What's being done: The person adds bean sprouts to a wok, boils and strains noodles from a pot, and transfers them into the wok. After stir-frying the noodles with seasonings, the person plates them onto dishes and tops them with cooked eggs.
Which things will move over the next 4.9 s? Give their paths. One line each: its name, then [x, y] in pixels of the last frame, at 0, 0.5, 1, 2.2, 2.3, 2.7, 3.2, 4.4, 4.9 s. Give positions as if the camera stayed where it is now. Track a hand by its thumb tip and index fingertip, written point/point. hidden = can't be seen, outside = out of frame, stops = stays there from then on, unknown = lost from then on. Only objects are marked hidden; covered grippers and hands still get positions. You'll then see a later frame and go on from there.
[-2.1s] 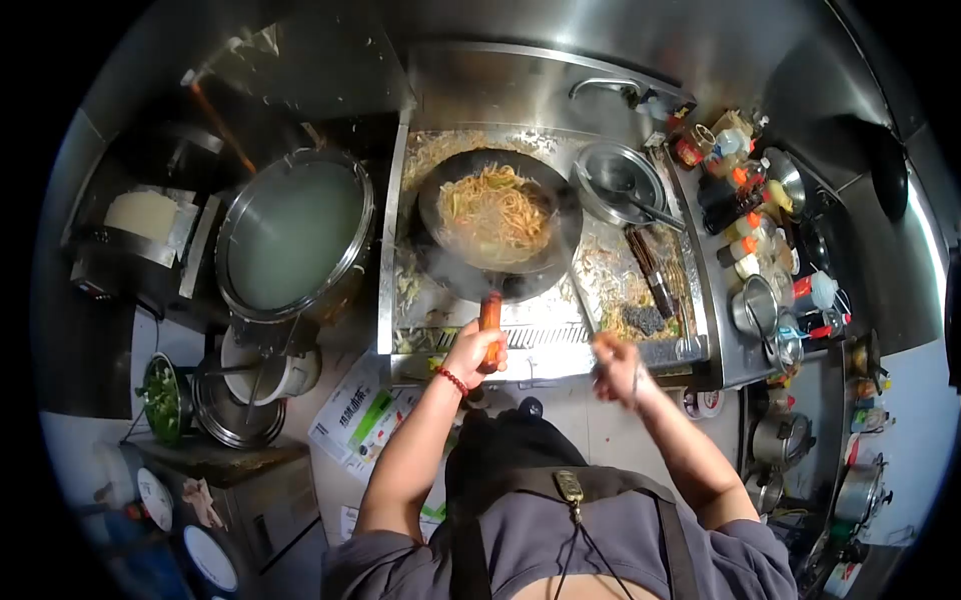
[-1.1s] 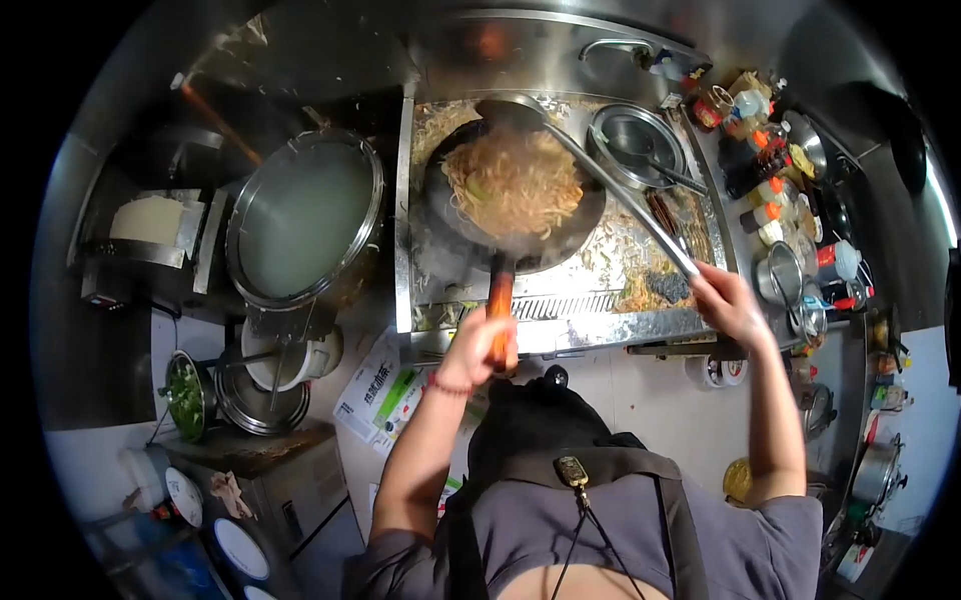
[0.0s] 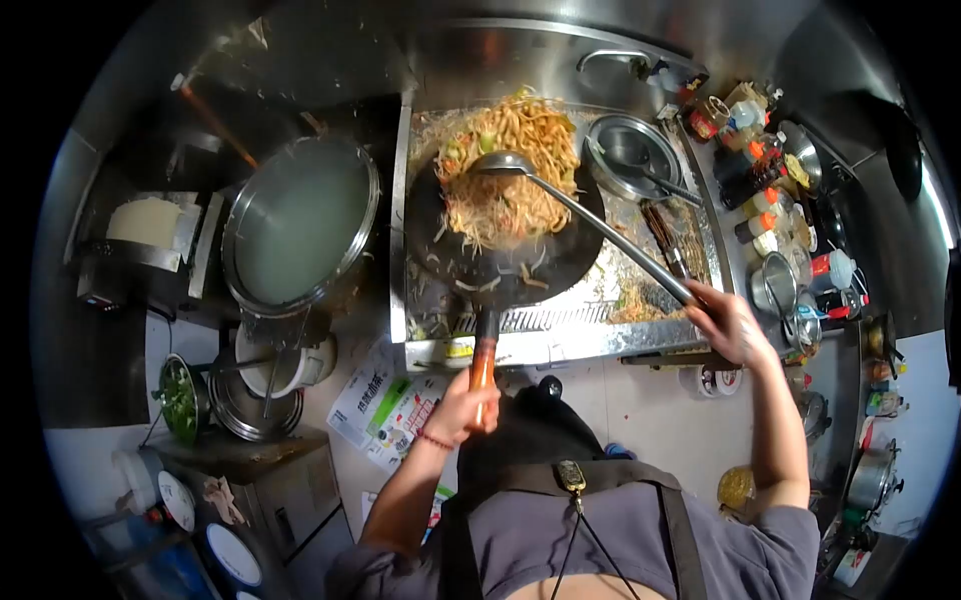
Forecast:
black wok with wooden handle: [505, 225] [510, 195] [508, 210] [499, 210] [507, 208] [507, 209] [511, 189] [506, 205] [506, 218]
long steel ladle: [601, 228] [604, 262] [604, 295] [589, 313] [590, 290] [616, 208] [596, 227] [589, 300] [645, 227]
stir-fried noodles: [508, 169] [510, 195] [498, 230] [491, 220] [496, 228] [511, 189] [509, 197] [499, 206] [504, 181]
left hand: [501, 383]/[497, 372] [510, 316]/[504, 314] [506, 355]/[503, 352] [510, 354]/[503, 354] [509, 342]/[503, 341] [510, 341]/[504, 339] [540, 315]/[531, 311] [508, 355]/[505, 336] [502, 365]/[497, 357]
right hand: [690, 311]/[684, 286] [670, 329]/[669, 303] [687, 369]/[683, 335] [672, 400]/[668, 362] [681, 370]/[671, 332] [702, 306]/[692, 275] [629, 317]/[629, 288] [668, 382]/[661, 346] [731, 323]/[722, 299]

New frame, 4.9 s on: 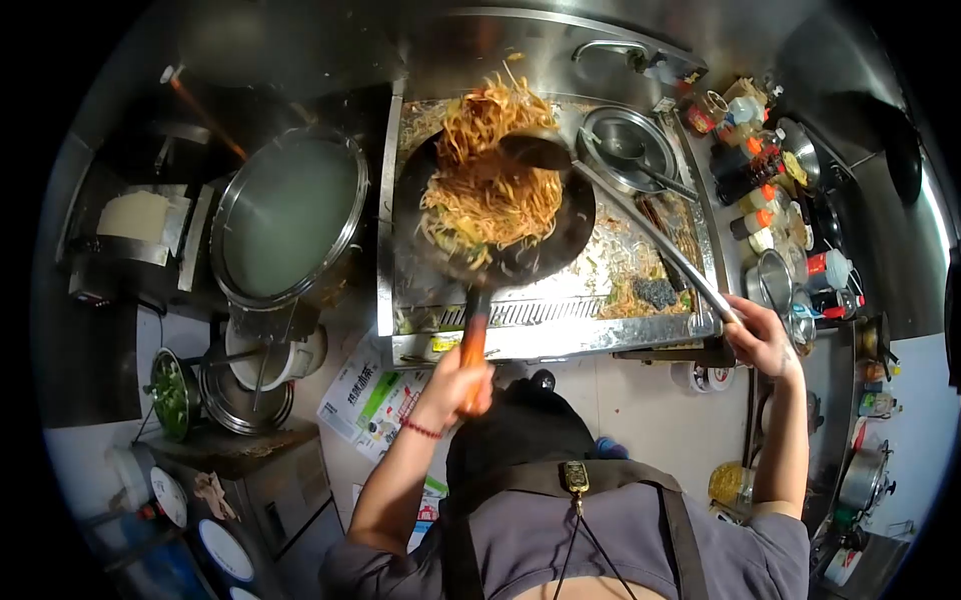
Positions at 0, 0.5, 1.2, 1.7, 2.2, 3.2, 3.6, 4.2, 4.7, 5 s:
black wok with wooden handle: [494, 210] [501, 185] [497, 224] [498, 188] [495, 199] [496, 199] [492, 187] [487, 203] [494, 212] [497, 183]
long steel ladle: [638, 222] [565, 224] [619, 224] [531, 246] [599, 223] [577, 224] [577, 248] [586, 298] [639, 210] [572, 193]
stir-fried noodles: [493, 172] [488, 189] [501, 156] [494, 189] [494, 169] [494, 187] [488, 193] [483, 212] [495, 163] [495, 179]
left hand: [489, 362]/[484, 354] [506, 304]/[501, 306] [489, 379]/[485, 369] [501, 310]/[491, 309] [493, 364]/[490, 349] [498, 361]/[492, 348] [516, 311]/[509, 310] [500, 349]/[493, 356] [493, 352]/[489, 358] [507, 298]/[502, 301]
right hand: [725, 323]/[717, 298] [596, 324]/[601, 305] [698, 326]/[693, 293] [594, 341]/[593, 306] [681, 308]/[678, 278] [659, 302]/[655, 272] [598, 337]/[603, 318] [669, 389]/[664, 354] [715, 328]/[712, 296] [597, 276]/[599, 259]

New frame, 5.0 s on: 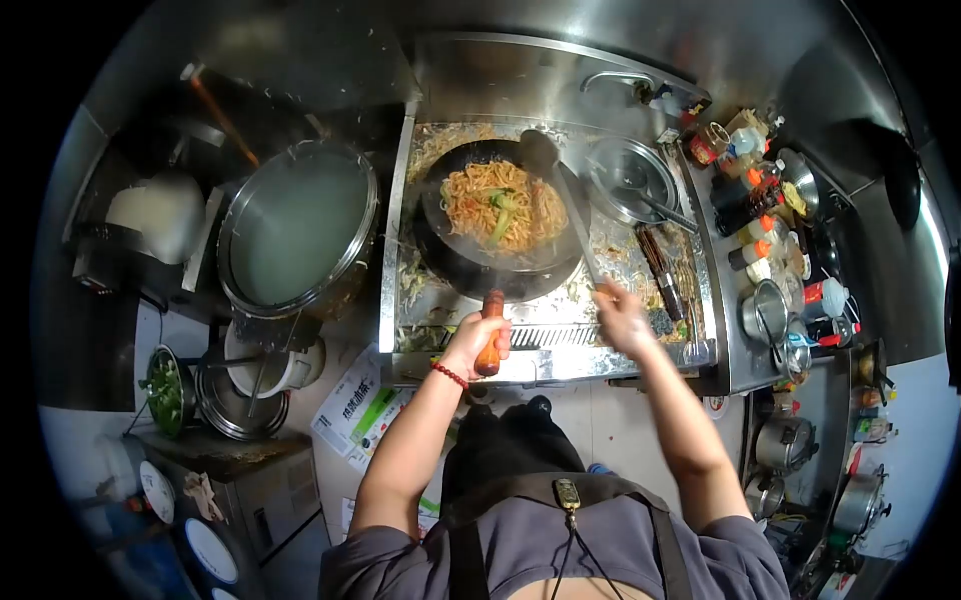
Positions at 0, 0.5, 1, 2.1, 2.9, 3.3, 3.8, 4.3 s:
black wok with wooden handle: [503, 210] [496, 226] [500, 216] [336, 493] outside outside stops
long steel ladle: [575, 222] [603, 300] [609, 229] [474, 467] outside outside outside hidden
stir-fried noodles: [502, 206] [492, 251] [493, 225] [337, 506] outside outside outside outside
left hand: [508, 321]/[502, 324] [492, 355]/[486, 362] [503, 329]/[495, 335] [475, 575]/[462, 572] outside stops
right hand: [595, 303]/[598, 287] [684, 371]/[677, 340] [654, 319]/[651, 297] [569, 477]/[536, 465] outside outside unknown

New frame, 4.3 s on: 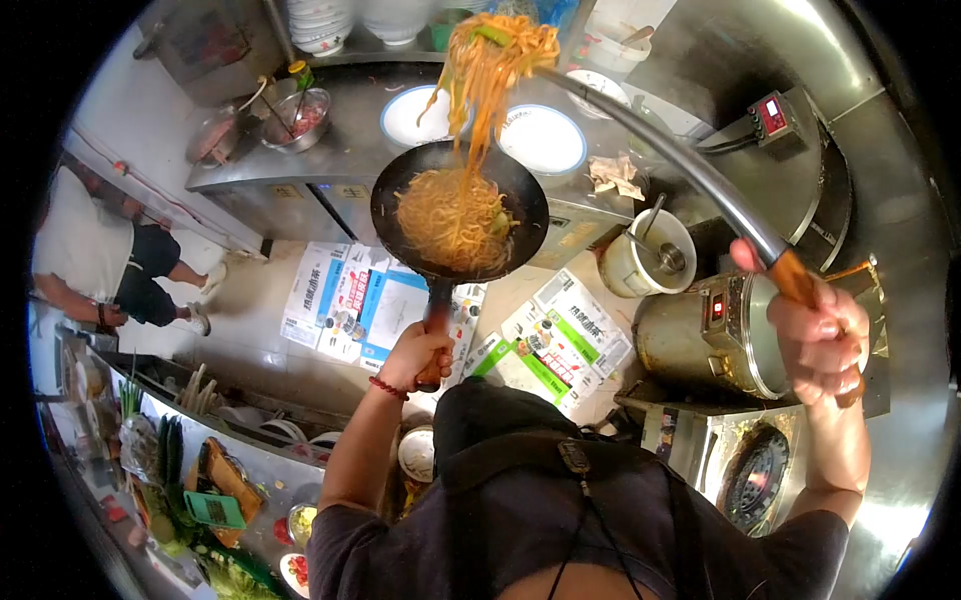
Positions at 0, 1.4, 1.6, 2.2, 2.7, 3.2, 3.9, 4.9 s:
long steel ladle: [673, 153] [541, 232] [500, 280] [553, 258] [595, 138] [470, 112] [550, 232] [589, 254]
stir-fried noodles: [456, 219] [449, 208] [436, 211] [446, 197] [445, 207] [440, 199] [444, 203] [453, 187]
left hand: [451, 339]/[447, 342] [438, 338]/[435, 336] [435, 334]/[430, 332] [435, 329]/[431, 333] [437, 330]/[431, 335] [433, 330]/[429, 331] [442, 331]/[439, 335] [449, 334]/[446, 334]
right hand: [827, 292]/[740, 258] [585, 312]/[578, 293] [553, 335]/[529, 322] [665, 341]/[616, 322] [762, 226]/[665, 214] [503, 139]/[494, 140] [588, 307]/[582, 284] [710, 373]/[658, 341]

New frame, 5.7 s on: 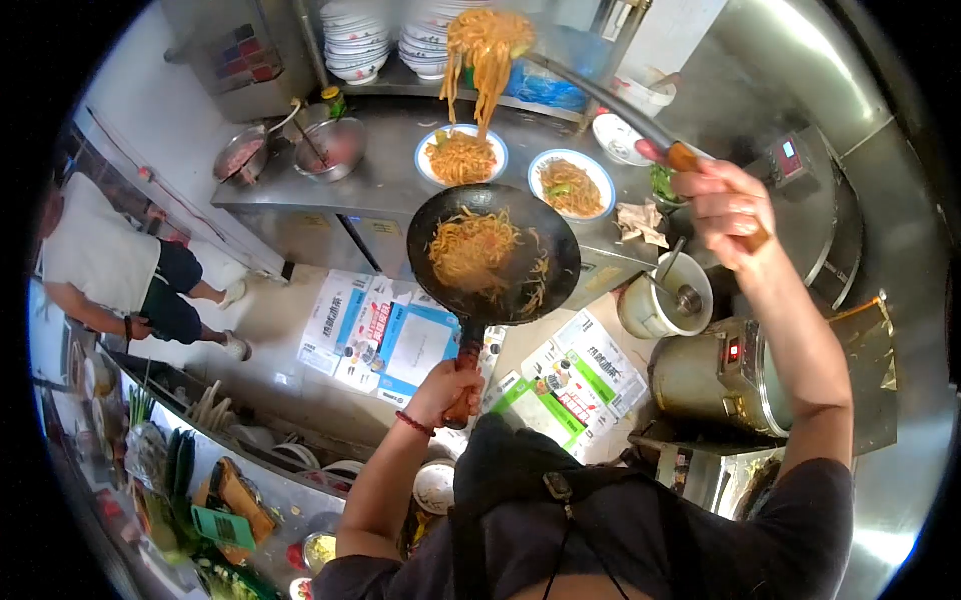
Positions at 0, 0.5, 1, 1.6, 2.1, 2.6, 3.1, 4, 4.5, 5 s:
black wok with wooden handle: [493, 255] [482, 245] [491, 244] [517, 257] [524, 276] [535, 276] [533, 267] [584, 192] [641, 101] [641, 103]
long steel ladle: [608, 102] [506, 180] [570, 230] [542, 359] [590, 345] [719, 216] [634, 209] [554, 287] [577, 183] [594, 195]
stir-fried noodles: [478, 250] [474, 249] [474, 248] [476, 277] [486, 266] [506, 284] [507, 281] [498, 222] [539, 146] [557, 152]
left hand: [481, 377]/[478, 380] [479, 381]/[476, 379] [478, 381]/[476, 380] [487, 394]/[484, 389] [498, 398]/[496, 397] [509, 396]/[506, 396] [503, 397]/[502, 394] [519, 367]/[514, 346] [600, 247]/[591, 226] [610, 231]/[600, 212]
right hand: [706, 161]/[652, 154] [519, 219]/[519, 217] [615, 308]/[610, 278] [600, 420]/[581, 406] [685, 418]/[651, 405] [835, 343]/[771, 318] [669, 254]/[663, 249] [623, 380]/[622, 341] [616, 278]/[626, 243] [633, 271]/[633, 251]

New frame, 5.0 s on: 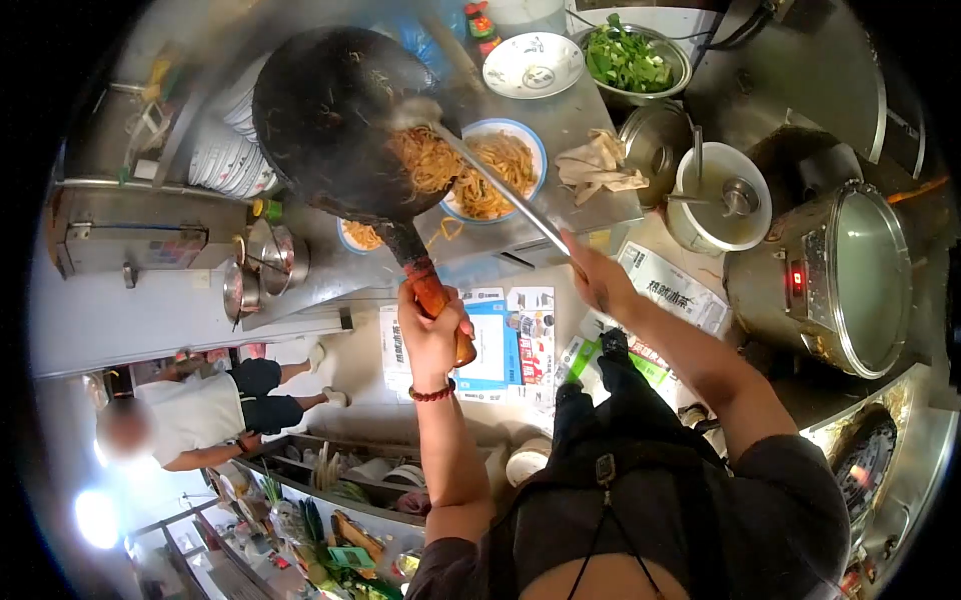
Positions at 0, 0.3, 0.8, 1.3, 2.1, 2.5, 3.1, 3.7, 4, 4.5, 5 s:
black wok with wooden handle: [356, 127] [361, 127] [353, 172] [795, 563] [851, 569] [857, 563] outside hidden hidden hidden hidden
long steel ladle: [499, 183] [550, 198] [588, 219] [745, 521] [838, 544] [838, 531] [838, 531] hidden hidden hidden hidden
stir-fried noodles: [432, 159] [485, 178] stops
perforated steel skimmer: hidden hidden hidden hidden hidden hidden hidden [639, 103] [444, 69] [308, 160] [278, 147]
yellow fried egg: hidden hidden hidden hidden hidden hidden hidden [626, 145] [459, 133] [464, 156] hidden
left hand: [456, 302]/[435, 282] [454, 290]/[434, 272] [444, 315]/[426, 296] [653, 568]/[680, 554] [808, 581]/[814, 574] [804, 573]/[810, 560] [777, 552]/[798, 519] [609, 378]/[583, 324] [584, 320]/[539, 286] [533, 287]/[482, 280] [497, 252]/[449, 256]
right hand: [579, 269]/[569, 241] [649, 271]/[625, 232] [673, 337]/[661, 294] [714, 596]/[714, 573] outside outside [743, 583]/[742, 576] [577, 118]/[589, 106] [481, 117]/[483, 116] [493, 147]/[492, 136] [354, 216]/[359, 212]

